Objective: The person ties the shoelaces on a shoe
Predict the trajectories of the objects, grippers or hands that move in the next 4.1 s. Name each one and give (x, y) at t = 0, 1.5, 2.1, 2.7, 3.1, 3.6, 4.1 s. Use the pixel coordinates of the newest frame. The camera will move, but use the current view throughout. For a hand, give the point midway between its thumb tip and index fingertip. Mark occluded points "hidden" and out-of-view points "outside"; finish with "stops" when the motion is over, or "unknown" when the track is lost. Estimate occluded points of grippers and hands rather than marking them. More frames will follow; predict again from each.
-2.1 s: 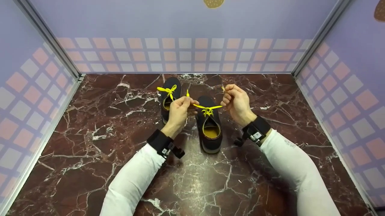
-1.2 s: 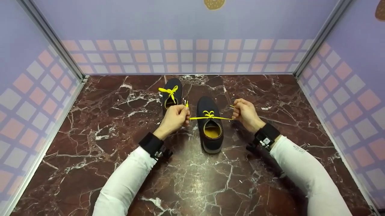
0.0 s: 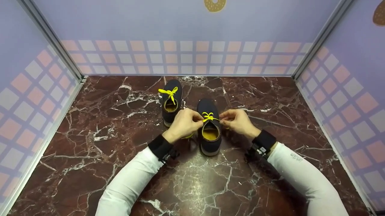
left hand: (202, 119) (204, 112) (206, 111) stops
right hand: (218, 118) (219, 119) (221, 119) (225, 118) (229, 109) (221, 89) (196, 86)

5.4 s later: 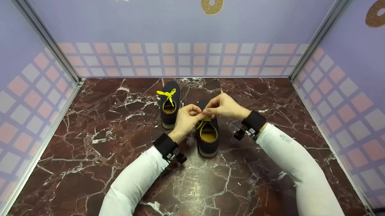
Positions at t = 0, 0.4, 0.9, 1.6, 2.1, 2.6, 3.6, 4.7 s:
left hand: (202, 112) (197, 111) (194, 115) (195, 111) (202, 117) (215, 121) (203, 111) (206, 113)
right hand: (203, 109) (204, 111) (205, 111) (205, 111) (205, 110) (206, 110) (207, 111) (208, 116)

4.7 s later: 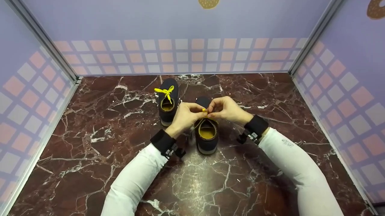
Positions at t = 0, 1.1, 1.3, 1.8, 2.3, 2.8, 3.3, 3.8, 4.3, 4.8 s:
left hand: (205, 110) (203, 109) (203, 109) (203, 110) (203, 112) (204, 114) (202, 110) (196, 111) (193, 114) (195, 109)

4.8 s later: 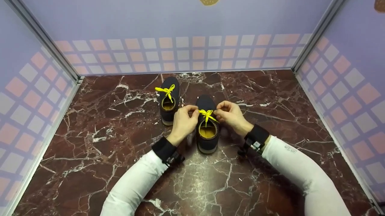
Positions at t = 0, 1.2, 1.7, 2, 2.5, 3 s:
dark sneaker with yellow laces: (207, 124) (205, 121) (203, 115) (202, 111) (200, 105) (199, 101)
left hand: (196, 108) (196, 110) (198, 106) (194, 101) (194, 95) (194, 93)
right hand: (213, 109) (207, 108) (202, 105) (201, 100) (199, 93) (198, 90)

